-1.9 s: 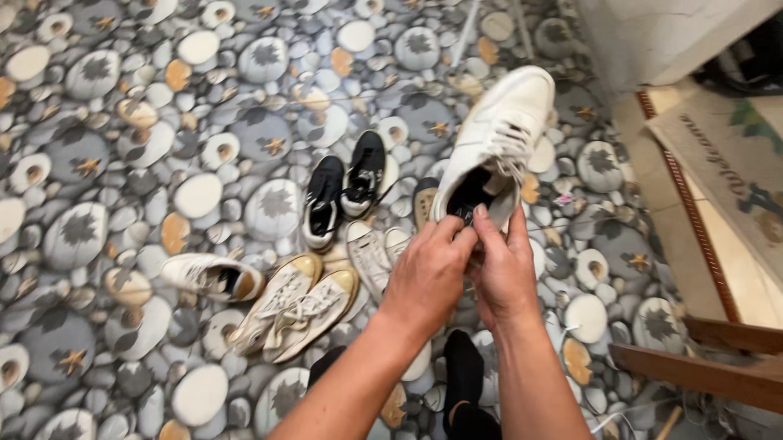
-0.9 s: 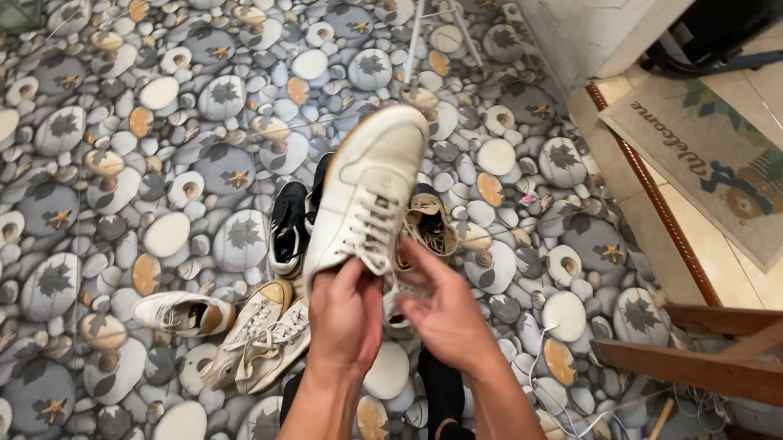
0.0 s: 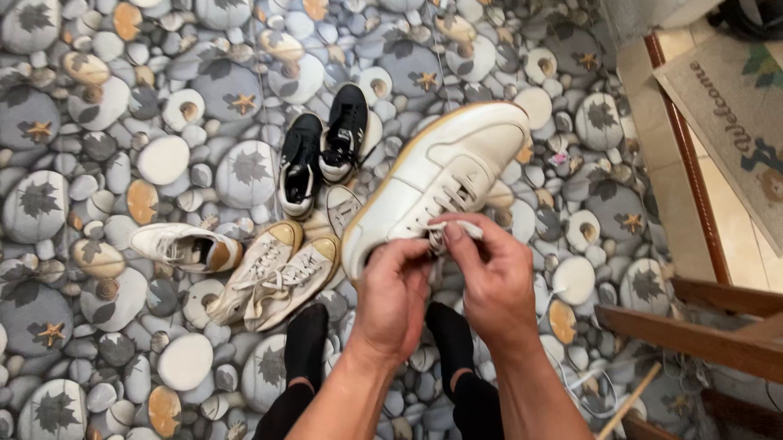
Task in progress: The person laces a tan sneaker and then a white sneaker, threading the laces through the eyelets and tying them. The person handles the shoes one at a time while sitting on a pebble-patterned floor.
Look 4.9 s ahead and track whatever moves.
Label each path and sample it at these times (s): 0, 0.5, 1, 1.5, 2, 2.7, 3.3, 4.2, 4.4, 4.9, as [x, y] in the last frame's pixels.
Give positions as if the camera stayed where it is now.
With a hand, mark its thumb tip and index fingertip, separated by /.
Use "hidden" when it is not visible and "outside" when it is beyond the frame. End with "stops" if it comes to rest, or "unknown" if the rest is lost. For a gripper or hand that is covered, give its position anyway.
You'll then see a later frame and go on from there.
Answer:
white leather sneaker with gum sole: [438, 186] [413, 175] [406, 179] [414, 172] [416, 172] [420, 177] [422, 177] [402, 169] [391, 168] [432, 188]
left hand: [416, 241]/[432, 227] [408, 233]/[415, 227] [405, 214]/[429, 217] [417, 211]/[446, 211] [416, 219]/[437, 208] [394, 216]/[421, 201] [372, 212]/[425, 196] [344, 210]/[387, 182] [332, 213]/[376, 185] [425, 260]/[439, 233]
right hand: [448, 228]/[434, 222] [439, 232]/[432, 221] [421, 218]/[421, 220] [434, 222]/[430, 221] [458, 209]/[459, 203] [527, 198]/[520, 200] [416, 247]/[429, 224] [525, 216]/[508, 213] [580, 195]/[579, 157] [442, 236]/[449, 222]

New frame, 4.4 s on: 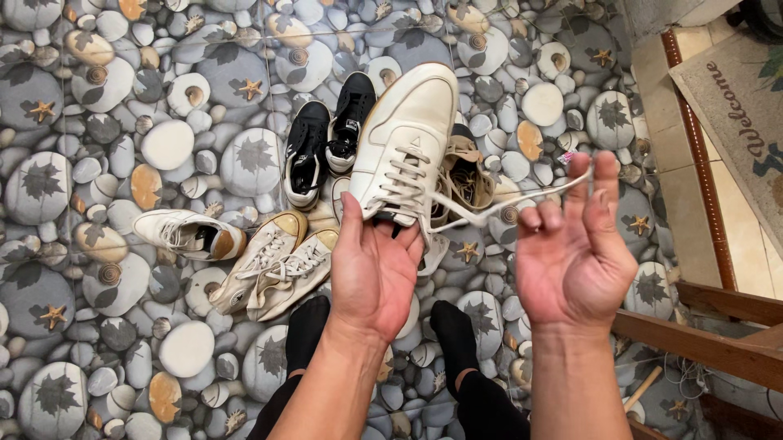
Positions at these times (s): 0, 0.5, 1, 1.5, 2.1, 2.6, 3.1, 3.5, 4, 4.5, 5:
white leather sneaker with gum sole: [406, 153] [447, 176] [470, 185] [446, 162] [451, 176] [437, 163] [442, 164] [460, 171] [437, 163] [453, 189] [467, 181]
left hand: [345, 195]/[388, 169] [437, 248]/[451, 222] [435, 239]/[456, 211] [426, 239]/[437, 203] [417, 247]/[433, 199] [407, 243]/[425, 184] [413, 247]/[428, 190] [429, 251]/[439, 191] [418, 243]/[427, 187] [438, 259]/[451, 197] [440, 255]/[455, 200]
right hand: [601, 191]/[601, 152] [454, 225]/[462, 211] [466, 214]/[472, 198] [450, 230]/[452, 224] [469, 246]/[477, 205] [456, 223]/[455, 216] [448, 232]/[456, 222] [514, 201]/[508, 196] [464, 220]/[458, 221] [489, 214]/[520, 151] [449, 231]/[451, 220]

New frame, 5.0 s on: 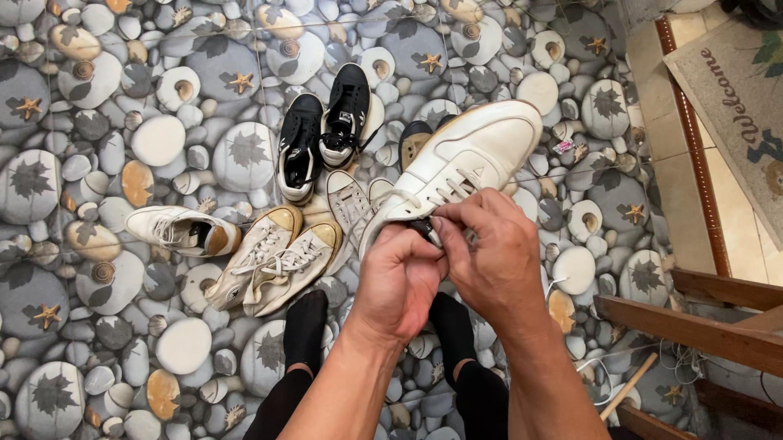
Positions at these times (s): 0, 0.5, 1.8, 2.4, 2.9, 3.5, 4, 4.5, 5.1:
white leather sneaker with gum sole: [455, 171] [454, 169] [406, 154] [439, 136] [405, 126] [427, 157] stops
left hand: [430, 247]/[444, 191] [425, 233]/[451, 194] [386, 204]/[401, 168] [388, 188]/[426, 169] [337, 174]/[380, 147] [422, 202]/[431, 190] [359, 184]/[402, 170] [370, 189]/[416, 173] [369, 190]/[409, 169]
right hand: [439, 222]/[441, 211] [448, 235]/[453, 227] [491, 208]/[481, 209] [420, 206]/[425, 185] [447, 254]/[438, 248] [452, 210]/[443, 224] [480, 209]/[488, 179] [531, 173]/[526, 168] [543, 157]/[529, 168]

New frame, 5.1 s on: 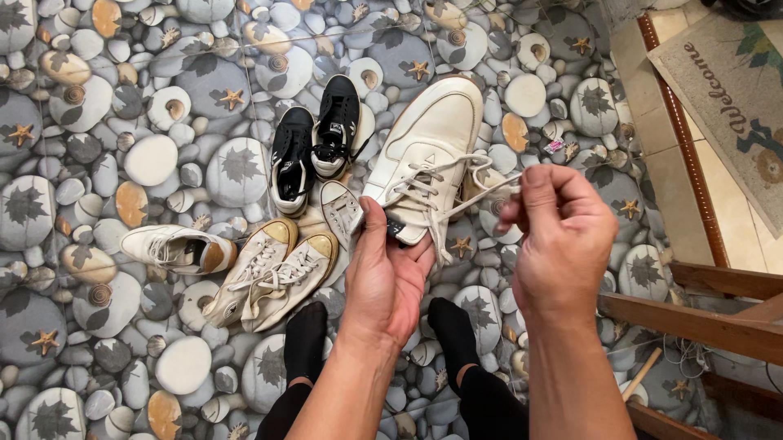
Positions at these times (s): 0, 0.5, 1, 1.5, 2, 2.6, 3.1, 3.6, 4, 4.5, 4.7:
white leather sneaker with gum sole: [422, 165] [426, 166] [424, 163] [442, 167] [439, 169] [418, 158] [410, 173] [435, 171] [392, 153] [426, 161] [400, 150]
left hand: [360, 203]/[400, 180] [367, 203]/[410, 183] [366, 200]/[409, 179] [386, 197]/[429, 192] [387, 202]/[424, 200] [361, 194]/[394, 177] [349, 210]/[378, 198] [398, 210]/[414, 195] [352, 193]/[368, 171] [384, 203]/[399, 187] [355, 193]/[375, 170]
right hand: [529, 162]/[517, 174] [439, 212]/[452, 209] [477, 203]/[502, 174] [420, 230]/[425, 222] [417, 220]/[424, 213] [413, 218]/[425, 214] [425, 293]/[422, 286] [418, 222]/[424, 213] [422, 236]/[424, 229] [404, 235]/[407, 229] [428, 327]/[431, 322]

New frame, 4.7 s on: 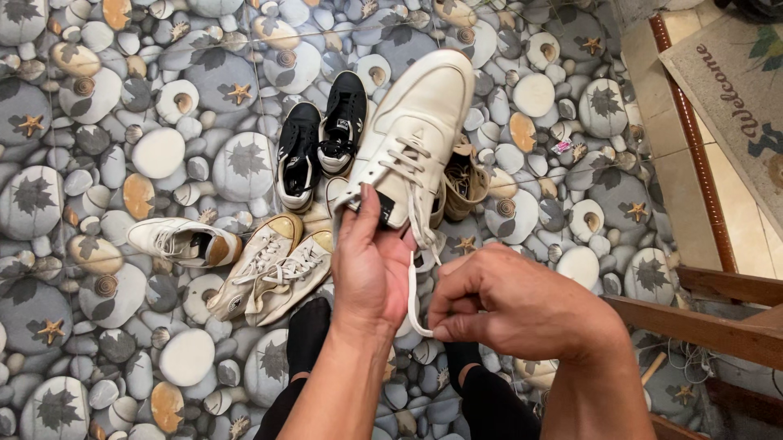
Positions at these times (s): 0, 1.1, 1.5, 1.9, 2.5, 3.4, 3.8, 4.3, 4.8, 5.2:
white leather sneaker with gum sole: [407, 147] [432, 170] [440, 173] [441, 174] [434, 179] [432, 184] [428, 183] [429, 175] [433, 174] [438, 178]
left hand: [362, 190]/[382, 167] [376, 202]/[389, 183] [385, 202]/[403, 184] [383, 204]/[401, 185] [425, 223]/[414, 184] [426, 231]/[412, 187] [423, 223]/[411, 190] [424, 224]/[410, 190] [422, 225]/[409, 188] [432, 233]/[418, 189]
right hand: [434, 327]/[436, 322] [465, 220]/[477, 187] [481, 185]/[476, 183] [442, 225]/[455, 203] [438, 217]/[452, 198] [458, 209]/[463, 208] [468, 188]/[462, 197] [445, 205]/[453, 214] [526, 179]/[550, 167] [461, 189]/[459, 194]

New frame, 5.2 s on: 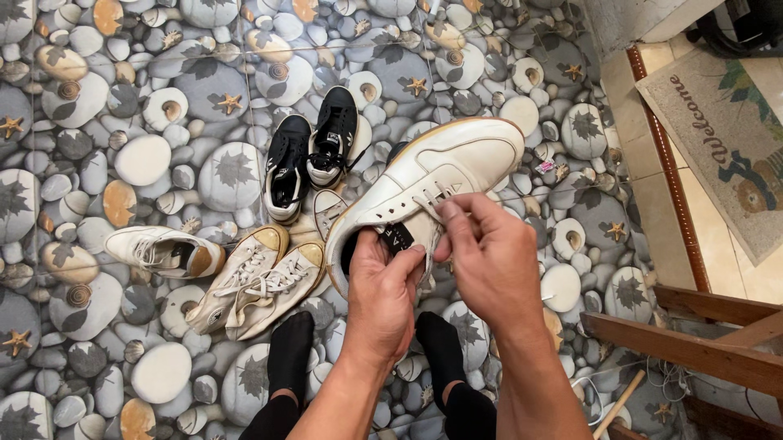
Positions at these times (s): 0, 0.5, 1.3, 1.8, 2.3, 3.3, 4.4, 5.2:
white leather sneaker with gum sole: [425, 193] [435, 198] [446, 201] [428, 212] [433, 213] [408, 224] [417, 191] [411, 193]
left hand: [418, 247]/[405, 203] [427, 250]/[421, 212] [398, 226]/[403, 214] [403, 221]/[398, 215] [408, 222]/[405, 215] [401, 232]/[407, 237] [389, 221]/[397, 208] [401, 222]/[405, 216]
right hand: [447, 204]/[444, 209] [441, 218]/[443, 230] [452, 239]/[446, 247] [450, 229]/[440, 242] [469, 229]/[458, 232] [543, 202]/[538, 212] [432, 260]/[433, 230] [435, 220]/[426, 229]

